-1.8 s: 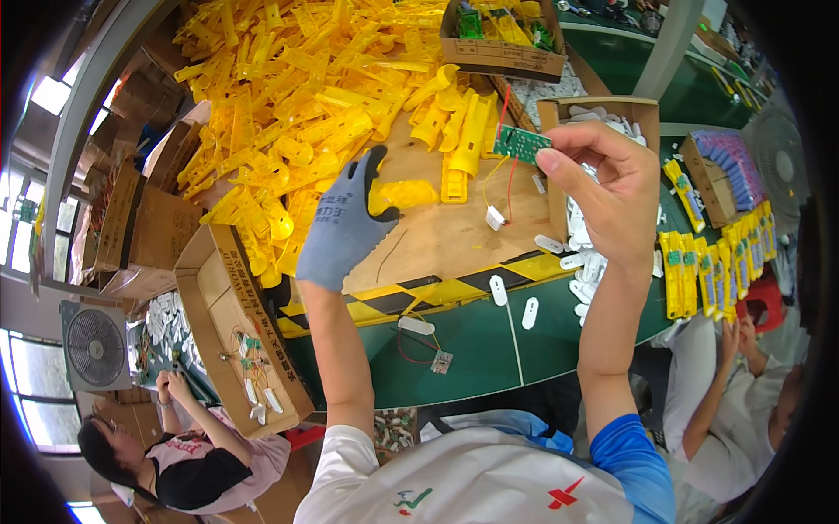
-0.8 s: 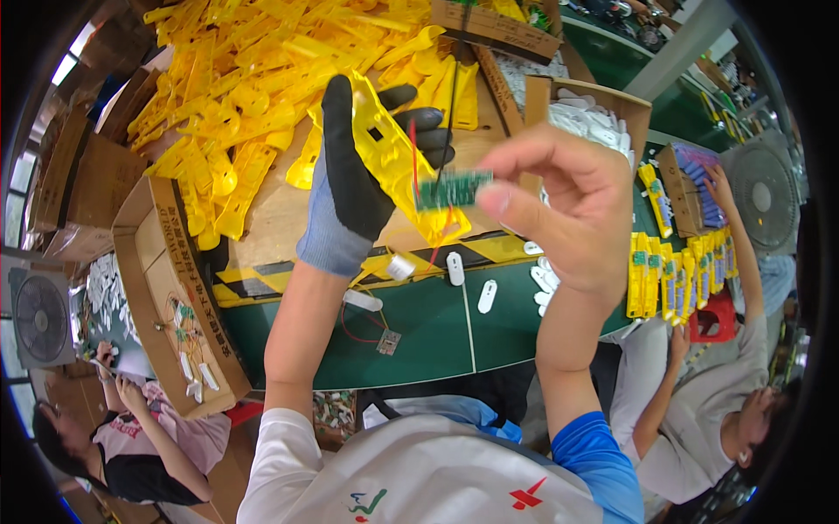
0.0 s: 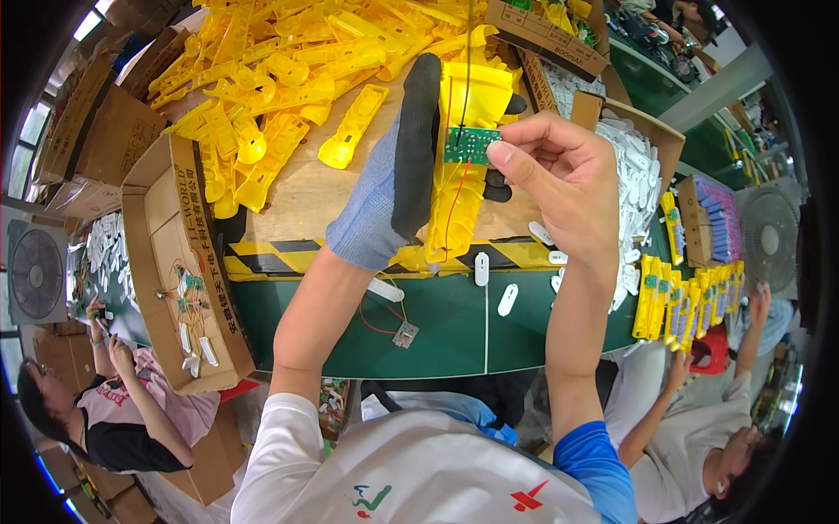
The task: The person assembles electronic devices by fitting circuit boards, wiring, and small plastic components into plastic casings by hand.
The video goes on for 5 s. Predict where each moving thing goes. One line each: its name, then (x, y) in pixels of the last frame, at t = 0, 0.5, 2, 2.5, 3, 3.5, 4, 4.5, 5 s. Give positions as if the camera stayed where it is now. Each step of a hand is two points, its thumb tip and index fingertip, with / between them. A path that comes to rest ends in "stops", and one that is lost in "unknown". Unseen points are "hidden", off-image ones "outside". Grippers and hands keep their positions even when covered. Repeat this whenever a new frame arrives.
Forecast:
yellow plastic casing: (460, 160) (462, 159) (493, 150) (483, 140) (483, 139) (486, 146) (491, 143) (487, 148) (484, 135)
green circuit board with wires: (472, 145) (479, 135) (506, 122) (498, 107) (486, 116) (491, 122) (498, 114) (492, 114) (482, 108)
left hand: (421, 72)/(486, 96) (423, 74)/(475, 92) (475, 105)/(495, 94) (473, 115)/(464, 90) (472, 114)/(479, 97) (486, 113)/(494, 106) (488, 100)/(498, 108) (485, 102)/(496, 104) (513, 127)/(498, 97)
right hand: (491, 150)/(492, 140) (499, 143)/(499, 129) (522, 126)/(520, 120) (523, 114)/(520, 125) (510, 133)/(514, 143) (525, 137)/(526, 149) (526, 128)/(522, 146) (520, 129)/(520, 148) (628, 155)/(600, 174)

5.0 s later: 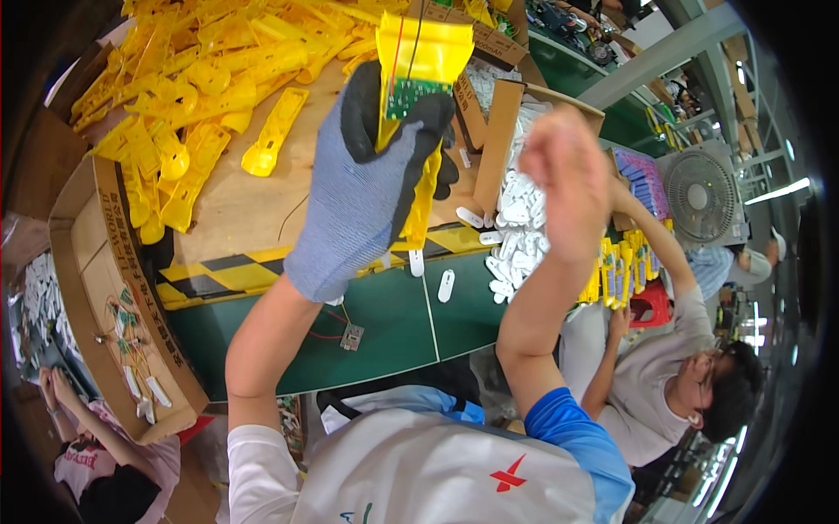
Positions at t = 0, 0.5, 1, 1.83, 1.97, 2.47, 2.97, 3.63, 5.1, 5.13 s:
yellow plastic casing: (419, 124) (408, 160) (403, 130) (408, 128) (398, 130) (415, 128) (382, 115) (377, 115) (604, 283) (610, 282)
green circuit board with wires: (417, 100) (436, 75) (418, 91) (412, 108) (402, 102) (413, 110) (386, 102) (386, 96) (611, 281) (614, 282)
white oval plastic piece: (417, 262) (417, 262) (452, 209) (497, 141) (476, 156) (468, 124) (424, 101) (423, 92) hidden hidden
left hand: (449, 115)/(431, 89) (380, 80)/(416, 69) (397, 68)/(415, 71) (405, 92)/(419, 94) (397, 84)/(408, 84) (396, 112)/(382, 32) (372, 105)/(373, 35) (379, 106)/(386, 72) (405, 220)/(417, 156) (404, 218)/(413, 153)
right hand: (557, 133)/(530, 152) (420, 267)/(438, 245) (446, 216)/(446, 191) (484, 138)/(484, 119) (468, 162)/(467, 140) (442, 146)/(443, 121) (411, 133)/(419, 73) (417, 122)/(425, 65) (586, 300)/(603, 281) (596, 298)/(614, 283)

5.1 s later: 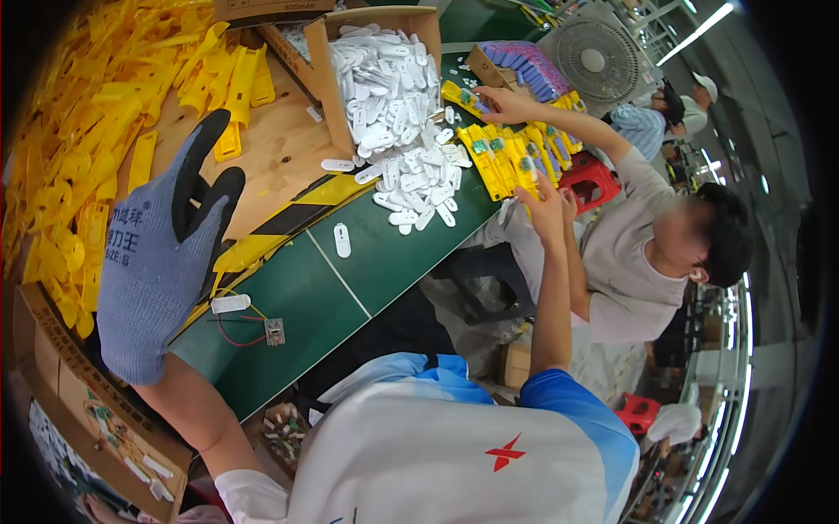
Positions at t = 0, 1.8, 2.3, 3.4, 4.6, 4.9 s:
yellow plastic casing: (522, 166) (500, 160) stops
green circuit board with wires: (526, 164) (496, 146) stops
green circuit board with wires: (274, 331) (274, 331) (274, 331) (276, 115) (209, 95) (247, 54)
left hand: (222, 193)/(214, 134) (187, 161)/(155, 122) (190, 156)/(158, 125) (210, 162)/(228, 108) (241, 133)/(216, 77) (233, 157)/(246, 127)

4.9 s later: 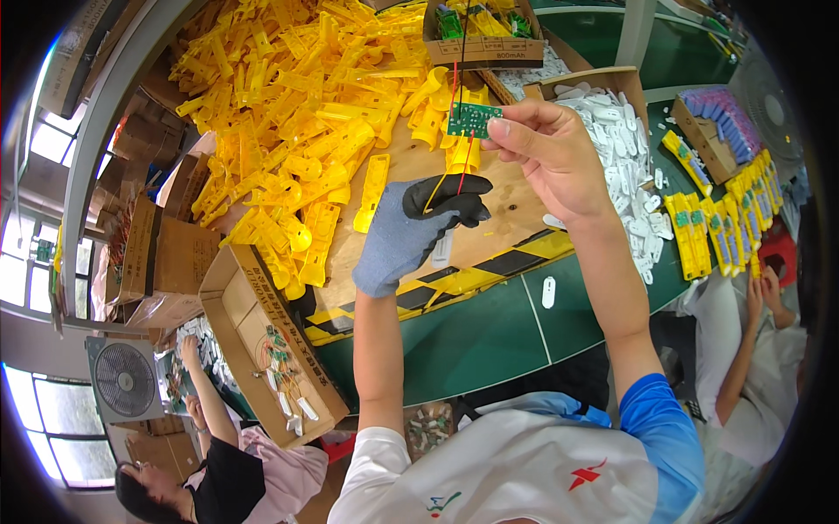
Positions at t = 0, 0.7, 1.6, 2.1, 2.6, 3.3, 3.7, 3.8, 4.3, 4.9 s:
green circuit board with wires: (475, 121) (479, 119) (434, 177) (431, 172) (439, 147) (451, 210) (407, 208) (410, 190) (432, 159) (434, 147)
yellow plastic casing: (371, 191) (371, 191) (371, 191) (371, 191) (371, 191) (407, 190) (415, 210) (428, 209) (431, 168) (436, 167)
left hand: (467, 215)/(479, 189) (497, 242)/(501, 227) (414, 185)/(396, 168) (387, 182)/(377, 159) (380, 225)/(351, 198) (383, 224)/(367, 157) (358, 162)/(371, 151) (368, 158)/(377, 156) (395, 157)/(399, 128) (401, 154)/(408, 133)
right hand: (502, 130)/(489, 116) (512, 123)/(496, 110) (454, 184)/(446, 165) (454, 181)/(452, 157) (456, 155)/(457, 142) (462, 211)/(462, 189) (426, 210)/(422, 191) (426, 192)/(423, 177) (450, 161)/(446, 147) (451, 150)/(451, 139)

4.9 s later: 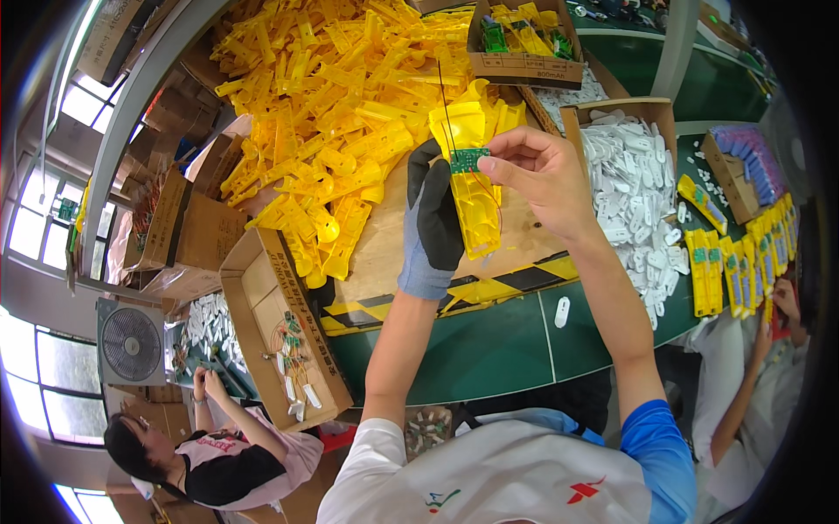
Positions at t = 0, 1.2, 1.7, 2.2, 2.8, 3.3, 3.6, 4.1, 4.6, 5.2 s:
green circuit board with wires: (469, 160) (454, 162) (465, 159) (441, 165) (439, 163) (442, 161) (445, 159) (450, 155) (460, 166) (435, 165)
yellow plastic casing: (469, 179) (457, 184) (458, 186) (448, 186) (457, 188) (440, 175) (426, 165) (417, 153) (431, 164) (423, 179)
white oval plastic piece: (561, 312) (561, 312) (561, 312) (561, 312) (530, 281) (505, 189) (469, 193) (497, 130) (497, 147) (457, 157)
left hand: (438, 163)/(446, 143) (445, 170)/(440, 153) (451, 165)/(447, 148) (447, 175)/(429, 154) (429, 174)/(416, 146) (445, 130)/(425, 118) (446, 190)/(402, 146) (451, 177)/(404, 136) (465, 185)/(425, 137) (424, 170)/(409, 131)
right hand: (486, 165)/(486, 154) (479, 160)/(479, 168) (484, 161)/(491, 169) (527, 185)/(533, 194) (532, 293)/(539, 294) (514, 228)/(516, 219) (487, 218)/(485, 213) (494, 151)/(494, 136) (497, 168)/(496, 125) (457, 188)/(451, 145)

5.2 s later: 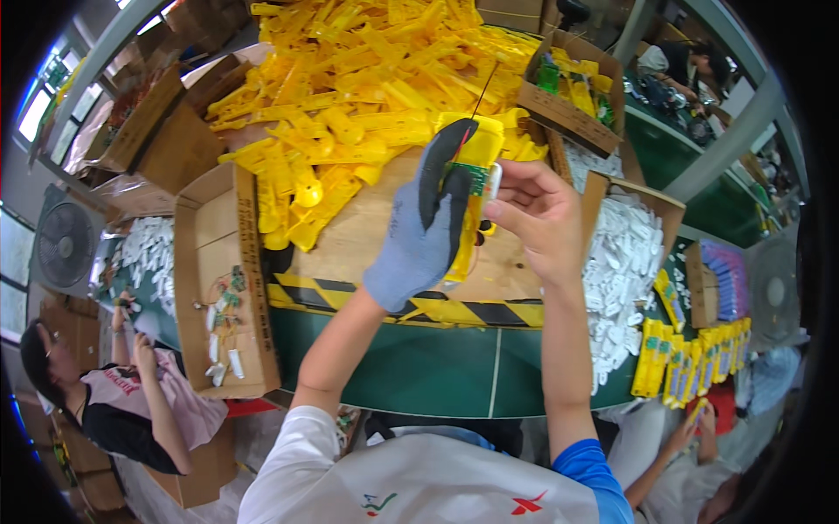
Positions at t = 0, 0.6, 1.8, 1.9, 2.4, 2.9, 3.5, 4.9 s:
green circuit board with wires: (471, 179) (476, 179) (460, 210) (487, 239) (538, 279) (506, 240) (486, 222) hidden
yellow plastic casing: (471, 194) (473, 180) (455, 205) (486, 245) (531, 286) (514, 274) (505, 258) (677, 374)
white oval plastic piece: (494, 181) (484, 182) (500, 219) (522, 254) (565, 296) (539, 261) (524, 242) hidden
left hand: (459, 180)/(458, 133) (464, 185)/(464, 162) (453, 215)/(402, 153) (493, 241)/(445, 161) (529, 283)/(522, 228) (503, 239)/(509, 219) (475, 229)/(500, 208) (504, 210)/(530, 206)
right hand: (482, 212)/(490, 166) (479, 212)/(485, 166) (462, 270)/(494, 192) (475, 305)/(518, 224) (567, 365)/(566, 368) (528, 331)/(547, 326) (544, 314)/(544, 272) (676, 394)/(675, 388)

